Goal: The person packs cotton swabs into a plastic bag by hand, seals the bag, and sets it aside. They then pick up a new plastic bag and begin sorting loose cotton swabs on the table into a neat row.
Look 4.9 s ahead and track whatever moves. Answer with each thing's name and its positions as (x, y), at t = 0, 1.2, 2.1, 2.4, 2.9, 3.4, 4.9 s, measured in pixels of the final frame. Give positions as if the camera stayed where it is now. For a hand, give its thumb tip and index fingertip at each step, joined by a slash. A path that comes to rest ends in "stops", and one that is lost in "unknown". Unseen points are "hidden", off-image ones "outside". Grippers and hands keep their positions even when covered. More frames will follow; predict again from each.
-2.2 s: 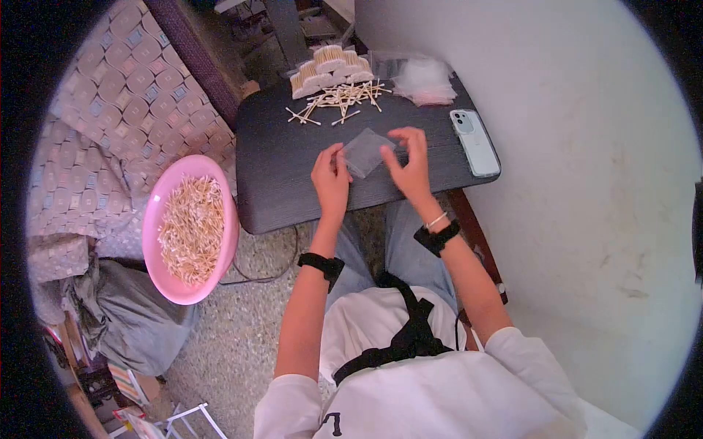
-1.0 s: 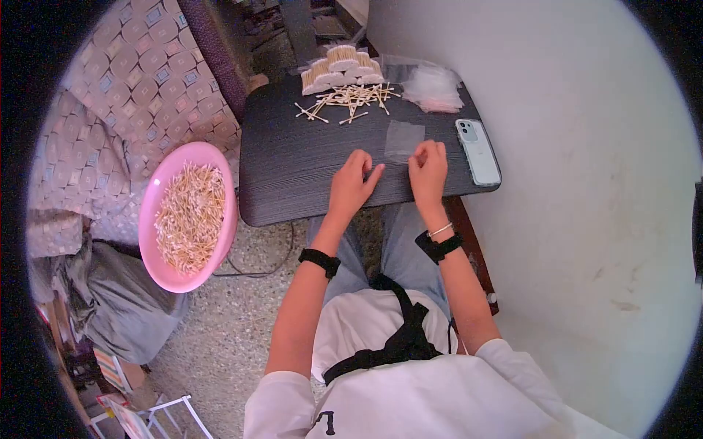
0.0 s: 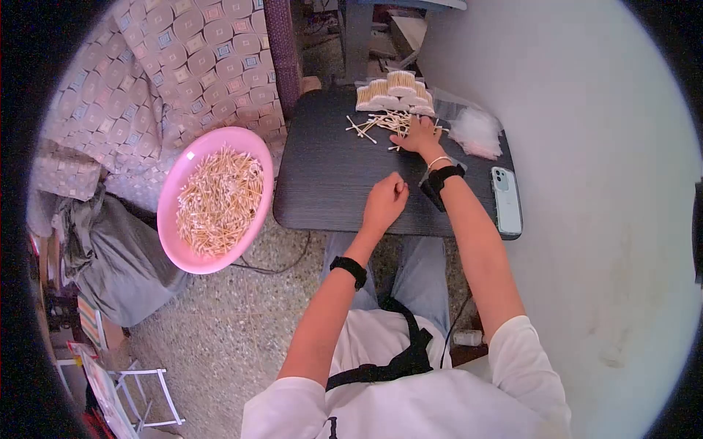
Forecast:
bunch of loose cotton swabs: (393, 124) (362, 167) (375, 173) (369, 174) (370, 168) (372, 177) (377, 178)
left hand: (406, 187)/(395, 190) (369, 179)/(360, 152) (375, 188)/(364, 158) (368, 183)/(344, 154) (372, 182)/(362, 151) (370, 184)/(375, 158) (364, 185)/(376, 163)
right hand: (389, 139)/(415, 118) (369, 169)/(385, 147) (374, 185)/(375, 162) (370, 181)/(380, 154) (371, 181)/(374, 162) (378, 172)/(386, 158) (387, 187)/(384, 164)

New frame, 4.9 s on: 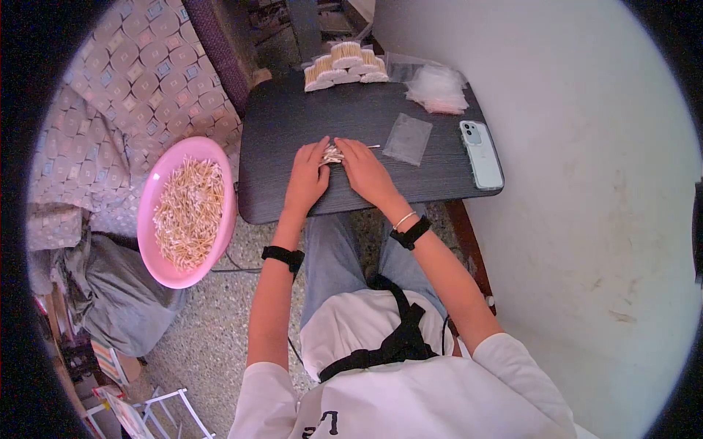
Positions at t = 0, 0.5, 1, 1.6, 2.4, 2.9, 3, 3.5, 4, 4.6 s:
left hand: (323, 165)/(329, 140) (336, 170)/(332, 143) (330, 162)/(335, 140) (335, 160)/(339, 146) (339, 161)/(333, 142) (326, 160)/(329, 142) (324, 158)/(328, 143) (332, 148)/(331, 139) (334, 141)/(331, 137) (335, 140)/(332, 139)
right hand: (346, 162)/(338, 139) (346, 161)/(337, 140) (352, 159)/(349, 138) (342, 161)/(335, 138) (340, 152)/(342, 145) (337, 151)/(338, 136) (336, 155)/(336, 140) (341, 150)/(341, 135) (337, 154)/(338, 137) (334, 153)/(338, 135)

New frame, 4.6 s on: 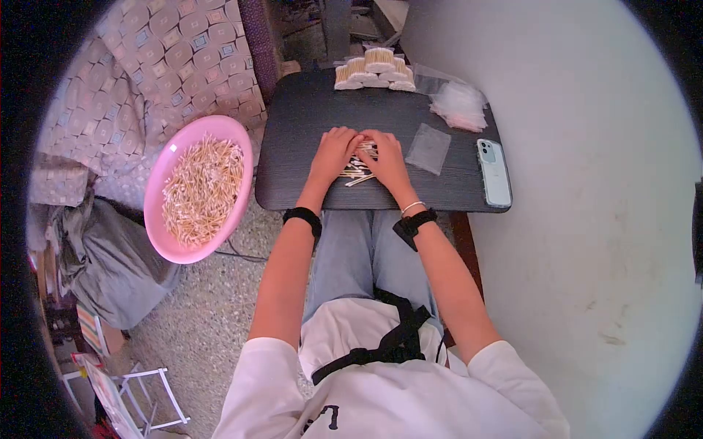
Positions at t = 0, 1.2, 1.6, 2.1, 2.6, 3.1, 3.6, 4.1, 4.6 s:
left hand: (360, 139)/(356, 138) (356, 144)/(355, 135) (357, 143)/(358, 132) (351, 137)/(350, 126) (354, 141)/(354, 134) (352, 138)/(353, 133) (354, 140)/(354, 130) (350, 139)/(353, 132) (356, 140)/(359, 123)
right hand: (358, 152)/(363, 135) (362, 142)/(364, 135) (365, 142)/(367, 137) (366, 142)/(365, 136) (370, 139)/(370, 135) (366, 142)/(368, 139) (380, 132)/(383, 133) (386, 132)/(388, 133) (386, 133)/(389, 133)

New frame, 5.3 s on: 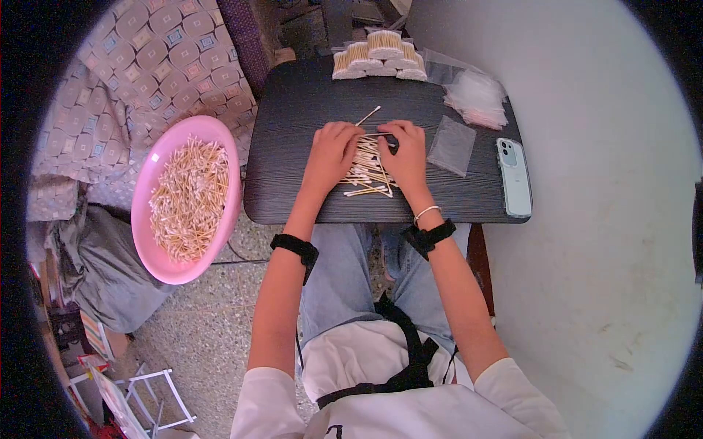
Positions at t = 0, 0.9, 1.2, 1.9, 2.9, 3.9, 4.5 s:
left hand: (355, 140)/(360, 131) (352, 137)/(355, 133) (352, 138)/(355, 132) (351, 138)/(353, 130) (350, 133)/(350, 127) (352, 133)/(364, 113) (360, 136)/(366, 129)

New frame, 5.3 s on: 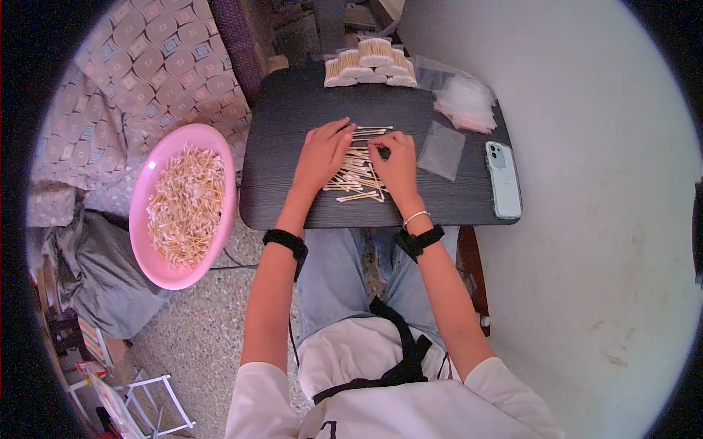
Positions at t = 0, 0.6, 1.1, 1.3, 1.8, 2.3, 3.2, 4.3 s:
left hand: (350, 137)/(353, 126) (338, 144)/(340, 138) (333, 140)/(332, 137) (333, 136)/(332, 131) (346, 146)/(348, 143) (346, 145)/(352, 138) (345, 138)/(347, 130) (345, 152)/(344, 144)
right hand: (373, 146)/(373, 143) (379, 142)/(381, 139) (382, 139)/(383, 137) (386, 136)/(387, 134) (385, 137)/(387, 135) (385, 138)/(386, 137) (378, 145)/(377, 135) (369, 149)/(370, 148)

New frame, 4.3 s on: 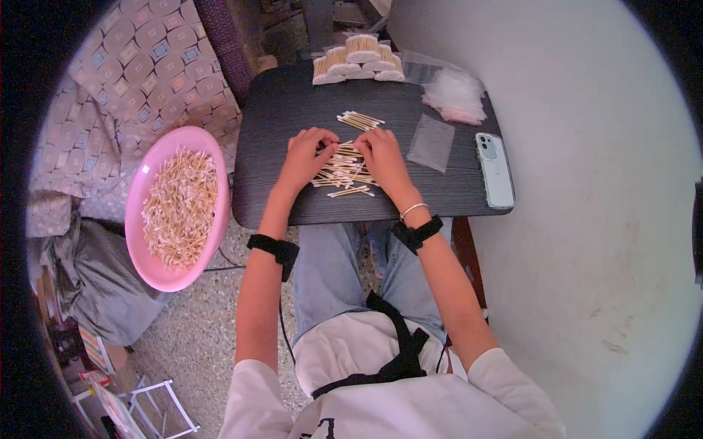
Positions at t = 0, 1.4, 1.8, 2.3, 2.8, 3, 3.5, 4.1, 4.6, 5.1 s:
left hand: (335, 148)/(333, 140) (345, 141)/(343, 120) (340, 142)/(338, 133) (338, 142)/(337, 131) (334, 142)/(335, 137) (331, 146)/(336, 138) (329, 148)/(336, 137) (334, 152)/(338, 146) (334, 153)/(339, 145) (329, 150)/(335, 138)
right hand: (358, 144)/(360, 143) (357, 142)/(358, 130) (355, 144)/(355, 129) (361, 145)/(355, 132) (352, 148)/(349, 140) (355, 147)/(353, 141) (361, 147)/(357, 139) (358, 149)/(360, 145) stops

